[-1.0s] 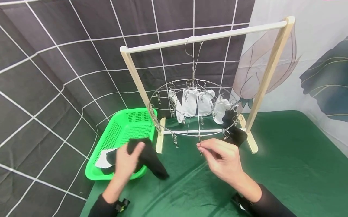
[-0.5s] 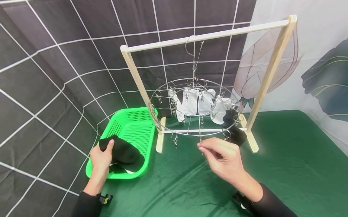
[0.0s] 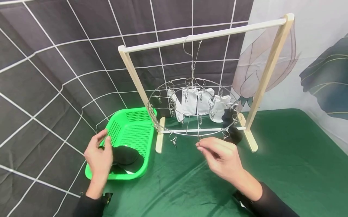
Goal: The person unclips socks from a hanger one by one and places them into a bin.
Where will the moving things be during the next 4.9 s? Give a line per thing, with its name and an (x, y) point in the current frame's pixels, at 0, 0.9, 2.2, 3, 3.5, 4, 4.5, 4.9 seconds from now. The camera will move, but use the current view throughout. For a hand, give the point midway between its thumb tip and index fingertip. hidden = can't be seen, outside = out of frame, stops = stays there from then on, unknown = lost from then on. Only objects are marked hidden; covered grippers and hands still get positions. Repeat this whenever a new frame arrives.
black sock: (233, 135) (233, 135) (233, 135) (233, 135) (233, 135) (202, 164) (204, 164) (207, 168)
left hand: (109, 134) (196, 134) (178, 132) (177, 155) (193, 149) (197, 155) (200, 155) (203, 157)
right hand: (200, 147) (198, 149) (233, 122) (224, 131) (221, 133) (222, 129) (215, 140) (202, 148)

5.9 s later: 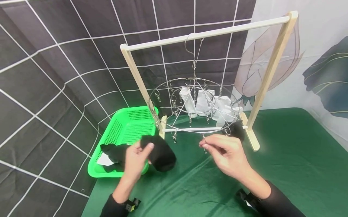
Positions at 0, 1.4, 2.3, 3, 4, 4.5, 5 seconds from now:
black sock: (159, 153) (128, 152) stops
black sock: (226, 149) (226, 149) (226, 149) (226, 149) (226, 149) (200, 154) (205, 167)
left hand: (154, 145) (130, 131) (191, 135) (178, 131) (189, 166) (203, 155) (203, 153)
right hand: (204, 146) (202, 147) (200, 147) (231, 125) (221, 134) (218, 135) (218, 134)

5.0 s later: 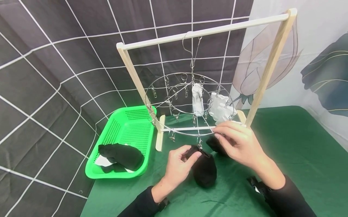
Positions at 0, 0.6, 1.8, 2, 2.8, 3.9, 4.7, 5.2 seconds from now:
black sock: (204, 168) (202, 167) (156, 152) (136, 149) (126, 156) stops
left hand: (202, 153) (202, 153) (149, 141) (127, 139) (125, 139) (192, 135) (182, 134) (178, 133)
right hand: (216, 134) (202, 144) (204, 144) (204, 144) (204, 144) (199, 148) (231, 124) (228, 130)

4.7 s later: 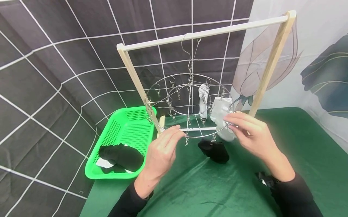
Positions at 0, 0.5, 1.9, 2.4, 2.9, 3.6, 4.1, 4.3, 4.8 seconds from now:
black sock: (215, 151) (215, 151) (198, 167) (197, 169) (198, 172) (177, 170) (131, 149) (124, 154) (124, 154)
left hand: (182, 134) (177, 134) (201, 166) (200, 164) (201, 164) (179, 159) (123, 144) (115, 148) (117, 134)
right hand: (230, 125) (227, 131) (216, 136) (213, 136) (195, 150) stops

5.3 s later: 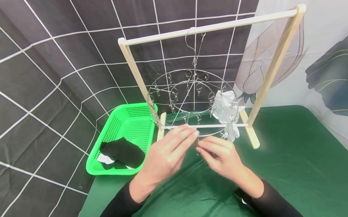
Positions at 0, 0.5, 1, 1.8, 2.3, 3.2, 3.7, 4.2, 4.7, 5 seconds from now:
white sock: (232, 131) (232, 131) (232, 131) (232, 131) (232, 131) (198, 161) (200, 165) (201, 170) (153, 147) (130, 145)
left hand: (193, 138) (192, 136) (182, 133) (186, 157) (194, 150) (198, 152) (200, 154) (200, 160) (148, 140) (119, 137)
right hand: (198, 149) (198, 148) (218, 132) (217, 131) (216, 132) (216, 134) (196, 146) (201, 146) stops

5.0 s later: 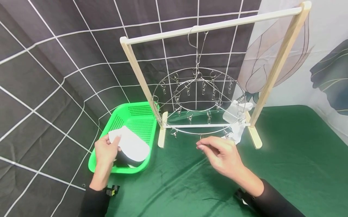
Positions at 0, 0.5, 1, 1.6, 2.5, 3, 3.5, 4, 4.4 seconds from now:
white sock: (229, 137) (229, 137) (229, 137) (229, 137) (229, 137) (229, 137) (229, 137) (203, 153) (203, 156)
left hand: (121, 136) (111, 132) (175, 131) (191, 132) (178, 128) (179, 138) (191, 156) (200, 149) (200, 152)
right hand: (201, 147) (200, 147) (198, 147) (198, 146) (226, 129) (224, 131) (220, 132) stops

